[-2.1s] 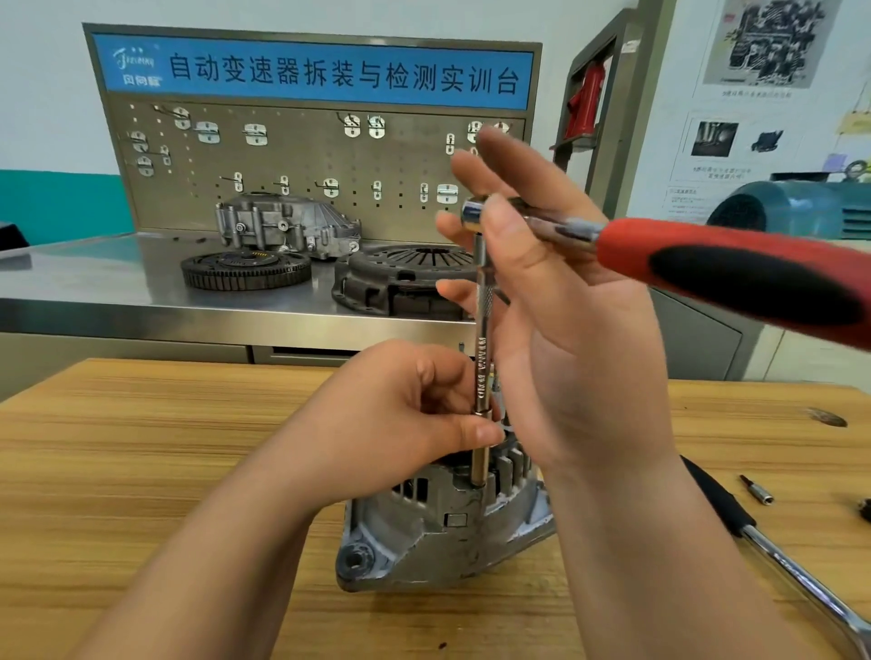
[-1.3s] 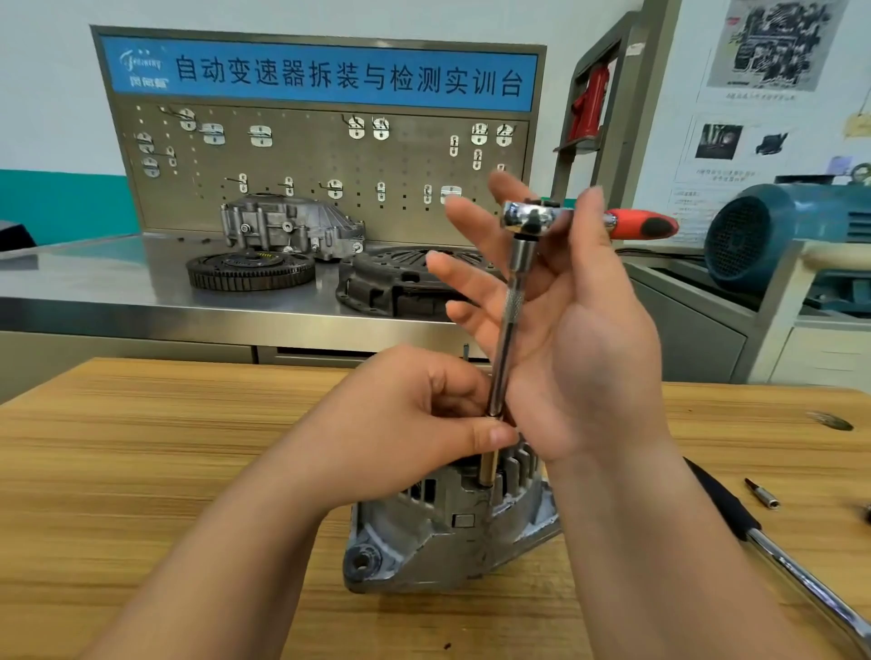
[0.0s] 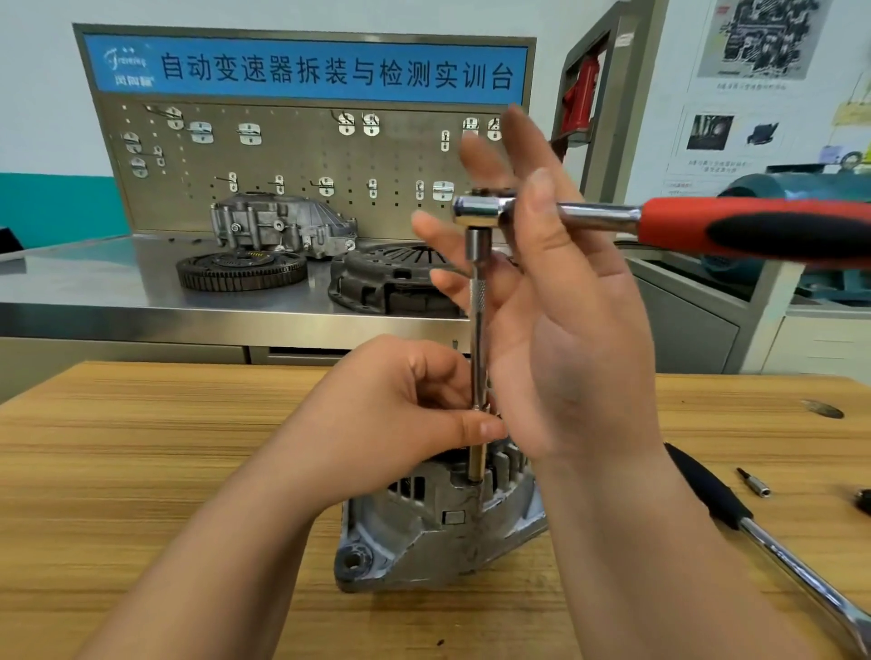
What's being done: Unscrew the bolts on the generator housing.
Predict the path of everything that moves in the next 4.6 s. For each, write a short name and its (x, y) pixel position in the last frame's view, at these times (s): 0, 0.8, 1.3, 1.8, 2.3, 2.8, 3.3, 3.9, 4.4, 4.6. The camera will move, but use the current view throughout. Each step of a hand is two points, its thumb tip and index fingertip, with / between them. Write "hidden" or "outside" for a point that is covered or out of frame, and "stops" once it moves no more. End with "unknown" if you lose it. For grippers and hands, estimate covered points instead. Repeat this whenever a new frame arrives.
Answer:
red-handled ratchet wrench with extension and socket: (603, 218) (547, 208) (550, 208) (548, 206) (553, 207) (561, 208) (557, 207) (599, 199) (599, 206) (609, 215)
left hand: (513, 431)/(493, 426) (504, 434)/(503, 434) (511, 430)/(497, 436) (511, 430)/(500, 445) (510, 431)/(503, 445) (504, 423)/(504, 425) (515, 424)/(504, 432) (500, 426)/(500, 423) (511, 427)/(501, 423) (521, 425)/(494, 417)
right hand: (522, 183)/(489, 125) (560, 172)/(471, 170) (561, 187)/(468, 184) (559, 182)/(462, 179) (573, 185)/(474, 168) (574, 180)/(480, 168) (581, 182)/(474, 161) (550, 170)/(471, 148) (562, 173)/(471, 163) (519, 189)/(502, 124)

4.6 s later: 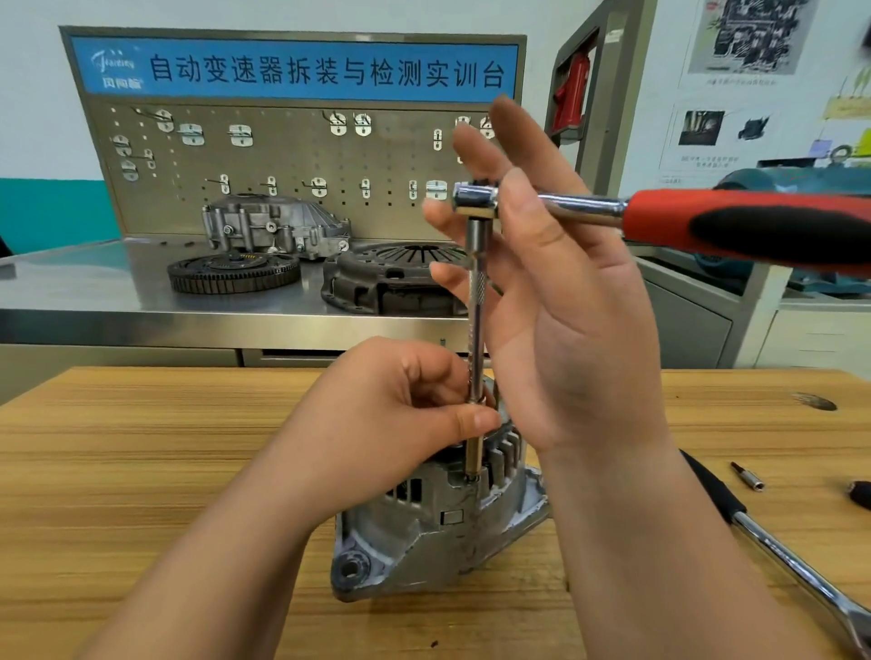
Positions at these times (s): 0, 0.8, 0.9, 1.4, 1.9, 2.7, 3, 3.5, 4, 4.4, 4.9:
red-handled ratchet wrench with extension and socket: (592, 210) (551, 201) (593, 202) (592, 201) (595, 205) (600, 211) (599, 200) (600, 207) (551, 199) (602, 206) (602, 204)
left hand: (508, 424)/(483, 416) (507, 421)/(509, 426) (499, 422)/(486, 432) (500, 422)/(494, 427) (504, 426)/(494, 427) (507, 418)/(487, 420) (515, 424)/(489, 435) (502, 423)/(493, 431) (505, 420)/(485, 428) (508, 419)/(495, 428) (507, 416)/(497, 420)
right hand: (500, 184)/(481, 118) (562, 173)/(474, 150) (539, 166)/(482, 126) (535, 162)/(480, 126) (545, 166)/(470, 147) (515, 173)/(485, 111) (549, 164)/(460, 153) (551, 164)/(476, 150) (557, 170)/(468, 165) (548, 167)/(482, 136) (544, 163)/(477, 132)

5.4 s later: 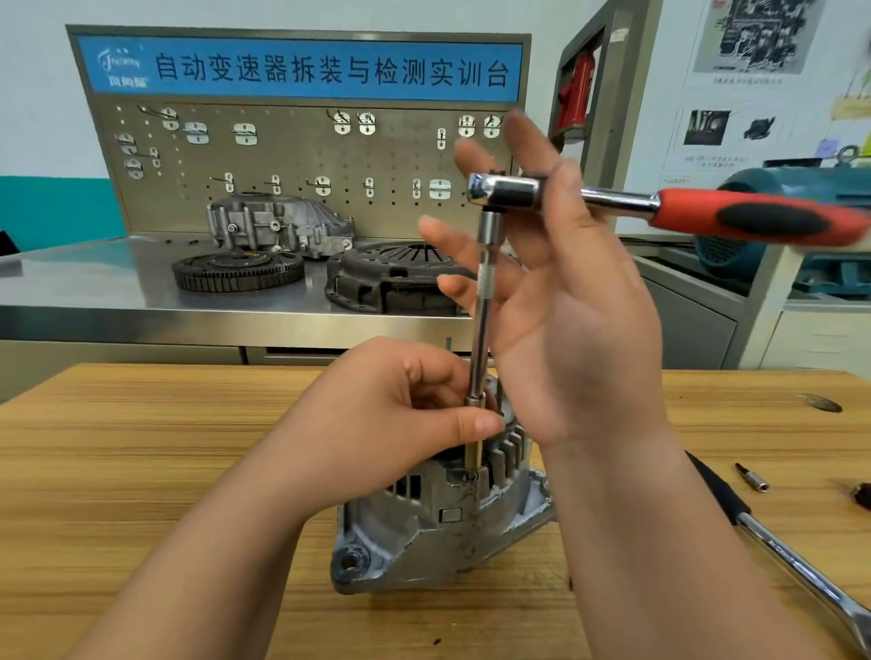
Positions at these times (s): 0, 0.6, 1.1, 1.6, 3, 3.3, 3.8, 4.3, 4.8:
red-handled ratchet wrench with extension and socket: (610, 203) (560, 194) (557, 194) (560, 194) (586, 197) (593, 185) (607, 196) (604, 186) (563, 191)
left hand: (514, 424)/(499, 427) (512, 421)/(488, 434) (513, 420)/(502, 423) (517, 421)/(497, 431) (515, 425)/(488, 415) (521, 416)/(489, 417) (511, 414)/(486, 440) (519, 420)/(488, 425) (520, 413)/(495, 416)
right hand: (543, 163)/(492, 125) (568, 170)/(480, 160) (567, 165)/(485, 150) (570, 165)/(485, 145) (500, 172)/(487, 83) (557, 158)/(468, 139) (563, 154)/(486, 140) (565, 150)/(480, 136) (577, 155)/(481, 136)

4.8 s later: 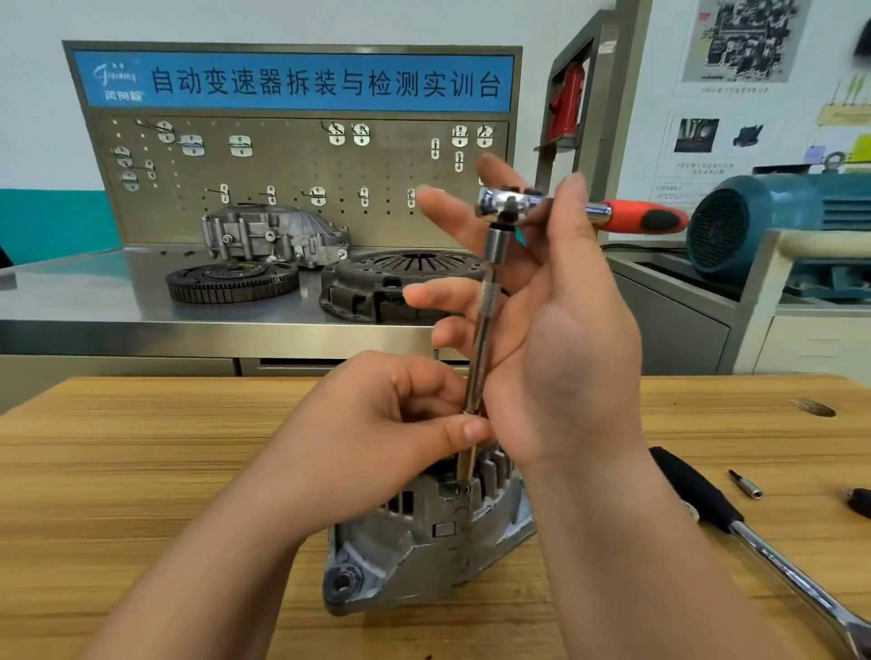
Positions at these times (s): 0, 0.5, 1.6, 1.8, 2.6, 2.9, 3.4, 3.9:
red-handled ratchet wrench with extension and socket: (542, 208) (541, 209) (576, 205) (594, 211) (530, 202) (588, 216) (593, 214) (597, 214)
left hand: (504, 428)/(482, 430) (506, 423)/(478, 428) (492, 427)/(461, 452) (501, 429)/(469, 435) (496, 425)/(469, 442) (502, 425)/(485, 436) (500, 422)/(478, 434) (497, 418)/(472, 428)
right hand: (552, 174)/(460, 155) (556, 174)/(461, 160) (535, 179)/(470, 159) (512, 181)/(492, 130) (530, 177)/(457, 163) (536, 180)/(464, 164) (525, 182)/(474, 155) (525, 176)/(472, 143)

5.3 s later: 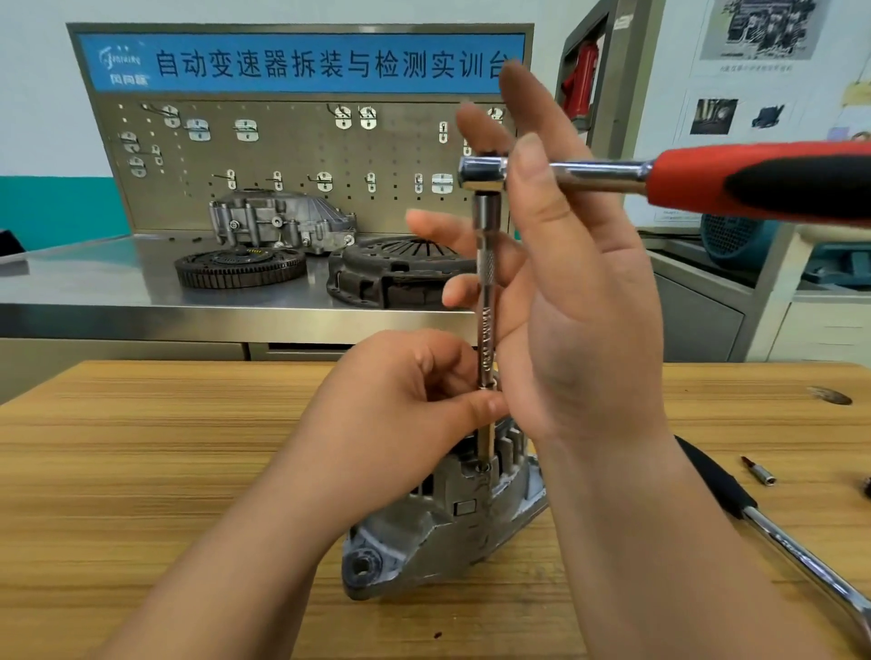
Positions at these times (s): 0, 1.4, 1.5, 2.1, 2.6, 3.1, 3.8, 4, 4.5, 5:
left hand: (515, 398)/(486, 402) (513, 400)/(502, 419) (510, 391)/(498, 407) (520, 391)/(499, 400) (516, 391)/(506, 402) (516, 393)/(504, 413) (516, 395)/(474, 433) (515, 392)/(488, 412) (505, 392)/(489, 417) (510, 394)/(515, 404)
right hand: (512, 148)/(482, 75) (543, 148)/(488, 115) (513, 151)/(493, 88) (508, 154)/(488, 109) (515, 147)/(480, 96) (510, 153)/(490, 85) (562, 150)/(478, 129) (517, 147)/(482, 103) (534, 141)/(492, 104) (545, 143)/(491, 117)

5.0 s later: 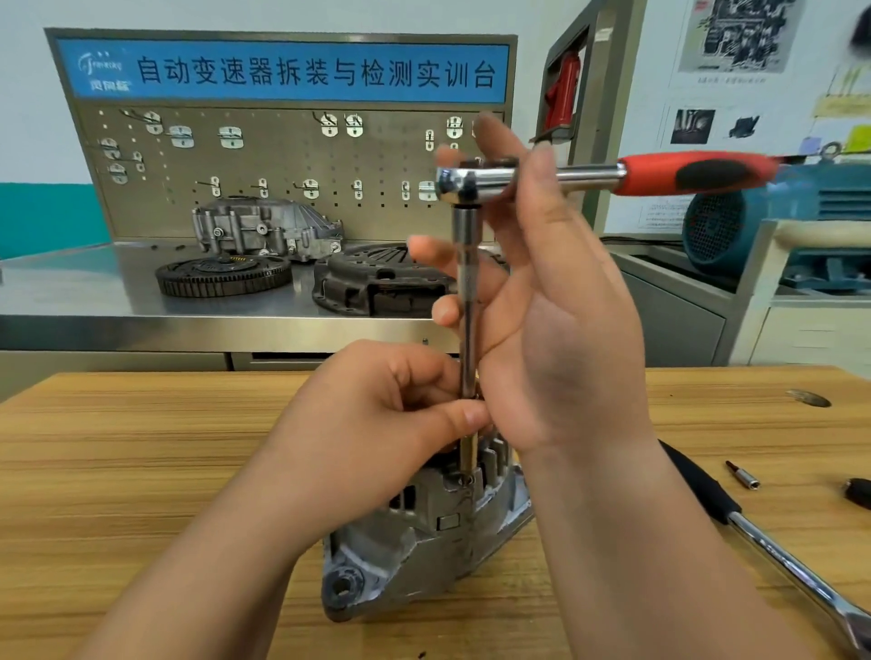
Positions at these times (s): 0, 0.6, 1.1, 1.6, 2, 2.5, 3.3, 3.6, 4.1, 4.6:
left hand: (491, 405)/(496, 416) (496, 399)/(479, 414) (496, 398)/(483, 417) (491, 404)/(486, 418) (492, 404)/(458, 424) (483, 403)/(476, 436) (491, 402)/(476, 420) (489, 402)/(487, 416) (502, 411)/(487, 425) (497, 425)/(488, 426)
right hand: (518, 152)/(464, 126) (498, 166)/(484, 95) (499, 167)/(482, 103) (500, 157)/(476, 97) (520, 154)/(448, 133) (535, 158)/(465, 139) (517, 142)/(456, 115) (510, 153)/(452, 145) (521, 155)/(443, 149) (522, 153)/(450, 136)

